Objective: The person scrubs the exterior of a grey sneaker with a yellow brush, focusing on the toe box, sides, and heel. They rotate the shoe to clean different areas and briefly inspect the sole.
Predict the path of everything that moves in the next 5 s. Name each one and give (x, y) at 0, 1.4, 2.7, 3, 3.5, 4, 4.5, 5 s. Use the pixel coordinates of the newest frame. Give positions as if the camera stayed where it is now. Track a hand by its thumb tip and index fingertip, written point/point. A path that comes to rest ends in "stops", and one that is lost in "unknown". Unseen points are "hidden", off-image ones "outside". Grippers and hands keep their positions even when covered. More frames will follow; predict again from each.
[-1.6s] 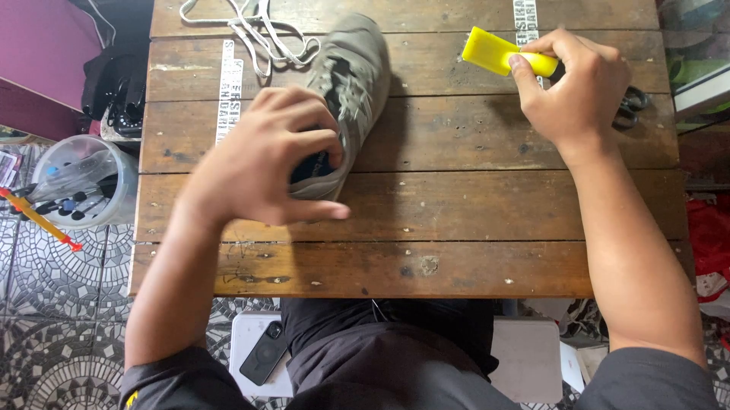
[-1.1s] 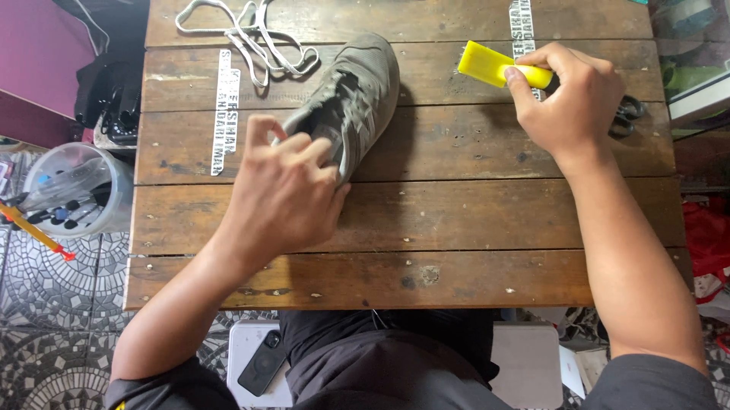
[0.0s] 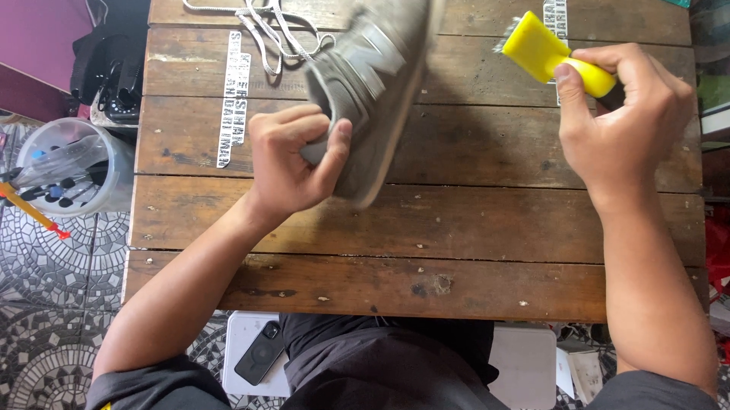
grey sneaker: (371, 82) (349, 68) stops
yellow brush: (561, 64) (425, 171) (431, 162) (415, 186) (429, 170) (418, 185) (424, 178) (424, 175)
left hand: (346, 121)/(302, 160) (364, 127)/(326, 145) stops
right hand: (564, 63)/(578, 64) (429, 182)/(434, 166) (433, 175)/(444, 157) (422, 200)/(425, 180) (428, 184)/(437, 170) (420, 196)/(429, 179) (424, 188)/(434, 173) (425, 186)/(437, 170)

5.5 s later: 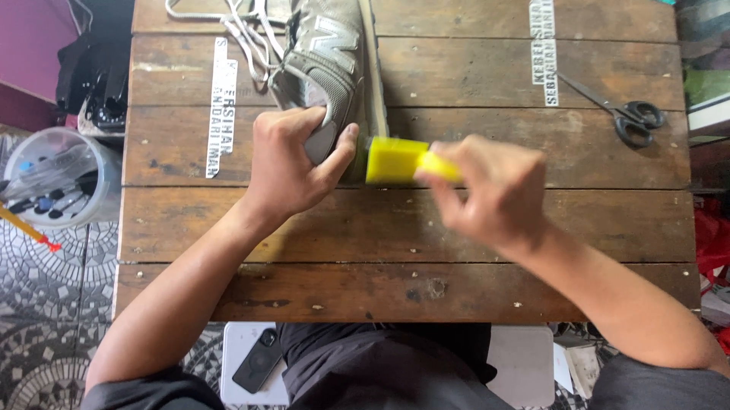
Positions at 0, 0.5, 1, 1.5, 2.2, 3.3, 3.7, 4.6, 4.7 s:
grey sneaker: (333, 71) (337, 71) (337, 73) (335, 70) (336, 69) (379, 116) (382, 125) (379, 134) (382, 135)
yellow brush: (424, 163) (422, 161) (424, 159) (416, 176) (410, 187) (458, 139) (418, 208) (505, 78) (530, 58)
left hand: (351, 130)/(314, 152) (352, 128)/(314, 151) (353, 132)/(315, 153) (350, 130)/(313, 152) (351, 130)/(310, 153) (351, 182)/(284, 170) (341, 195)/(291, 194) (343, 201)/(280, 181) (342, 203)/(279, 188)
right hand: (425, 174)/(434, 159) (417, 175)/(432, 157) (423, 168)/(433, 153) (415, 185)/(429, 172) (407, 190)/(417, 173) (456, 149)/(469, 130) (414, 212)/(428, 206) (494, 85)/(512, 72) (524, 58)/(549, 60)

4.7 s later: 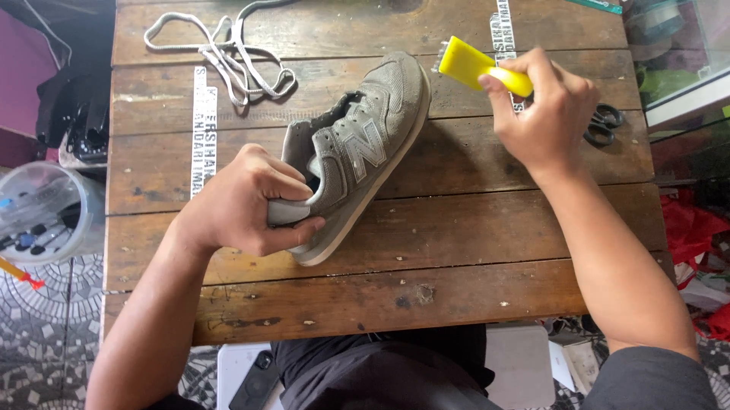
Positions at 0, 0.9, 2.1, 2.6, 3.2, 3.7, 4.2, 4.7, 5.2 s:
grey sneaker: (357, 153) (333, 147) (346, 155) (310, 152) (291, 154) (292, 151) (292, 151) (290, 157) (286, 157)
yellow brush: (490, 72) (481, 91) (402, 206) (501, 95) (475, 117) (430, 193) (438, 188) (435, 199) (440, 188)
left hand: (324, 219)/(261, 210) (268, 194)/(261, 193) (359, 183)/(311, 203) (320, 191)/(264, 176) (329, 206)/(253, 173) (351, 209)/(266, 194) (350, 203)/(267, 195) (358, 203)/(274, 206) (357, 204)/(273, 203)
right hand: (486, 72)/(508, 72) (475, 92)/(498, 88) (392, 207)/(416, 210) (500, 88)/(525, 91) (473, 111)/(498, 113) (425, 189)/(448, 182) (430, 185)/(452, 178) (426, 196)/(453, 192) (433, 180)/(462, 177)

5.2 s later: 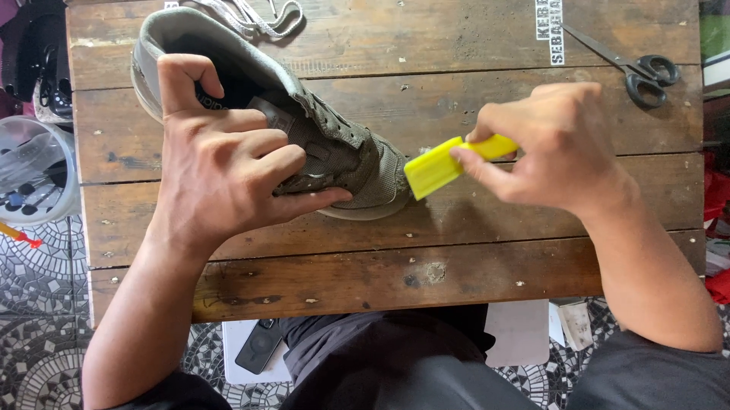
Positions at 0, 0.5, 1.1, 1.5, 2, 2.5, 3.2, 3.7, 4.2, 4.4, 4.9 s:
grey sneaker: (279, 123) (278, 125) (280, 121) (277, 131) (267, 118) stops
yellow brush: (460, 158) (456, 167) (458, 162) (458, 159) (454, 158) (457, 131) (448, 145) (452, 149) (451, 128) (446, 144) (451, 126)
left hand: (365, 180)/(266, 179) (365, 177)/(271, 178) (362, 174)/(266, 175) (360, 175)/(274, 177) (358, 163)/(275, 167) (355, 168)/(279, 164) (354, 163)/(272, 170) (355, 163)/(269, 171) (354, 166)/(272, 170) stops
right hand: (452, 150)/(486, 146) (449, 161)/(474, 160) (450, 157)/(475, 154) (451, 150)/(479, 149) (447, 153)/(471, 152) (449, 127)/(476, 127) (437, 145)/(461, 142) (443, 145)/(472, 140) (441, 127)/(470, 126) (439, 139)/(464, 141) (445, 116)/(468, 116)

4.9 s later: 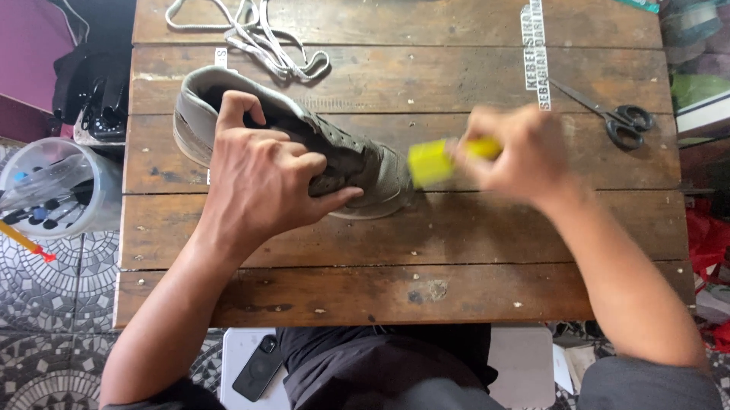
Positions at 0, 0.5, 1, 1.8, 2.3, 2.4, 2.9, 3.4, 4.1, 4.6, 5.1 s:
yellow brush: (454, 156) (460, 147) (476, 115) (501, 103) (439, 171) (447, 151) (440, 171) (449, 161) (433, 186) (460, 152) (464, 146)
left hand: (365, 184)/(302, 184) (366, 182)/(299, 183) (362, 184)/(295, 181) (349, 187)/(273, 166) (360, 181)/(281, 175) (359, 179)/(280, 175) (363, 181)/(282, 178) (361, 177)/(278, 177) (362, 180)/(283, 177) (357, 182)/(281, 175) (353, 190)/(281, 172)
right hand: (449, 147)/(469, 148) (456, 143)/(475, 141) (467, 108)/(497, 110) (479, 112)/(514, 97) (435, 178)/(448, 163) (436, 164)/(459, 148) (428, 185)/(451, 168) (443, 172)/(464, 153) (429, 197)/(441, 180) (449, 166)/(475, 143) (451, 159)/(479, 134)

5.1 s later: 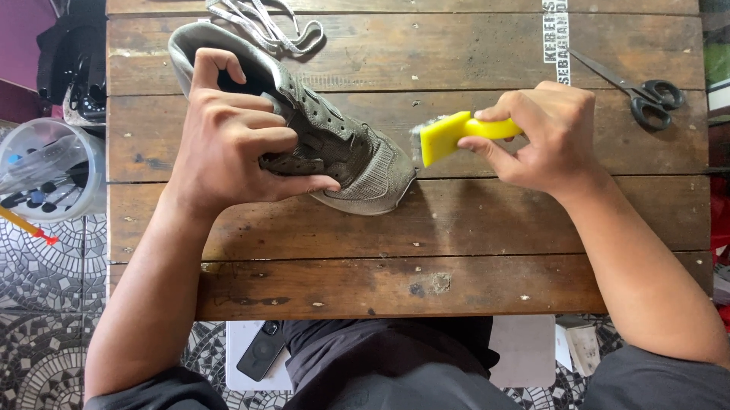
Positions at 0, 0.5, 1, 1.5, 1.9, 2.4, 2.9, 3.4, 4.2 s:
yellow brush: (470, 132) (470, 129) (457, 146) (457, 149) (431, 172) (439, 149) (438, 170) (485, 99) (492, 113)
left hand: (348, 182)/(268, 162) (345, 180)/(265, 161) (346, 179)/(268, 161) (349, 178)/(269, 160) (359, 176)/(269, 163) (359, 169)/(275, 165) (355, 176)/(276, 169) (358, 172)/(272, 166) (366, 153)/(297, 165)
right hand: (455, 146)/(487, 119) (457, 143)/(487, 118) (446, 162)/(472, 133) (445, 167)/(473, 139) (422, 187)/(448, 163) (423, 163)/(456, 142) (431, 180)/(448, 160) (463, 105)/(502, 92) (478, 122)/(514, 106)

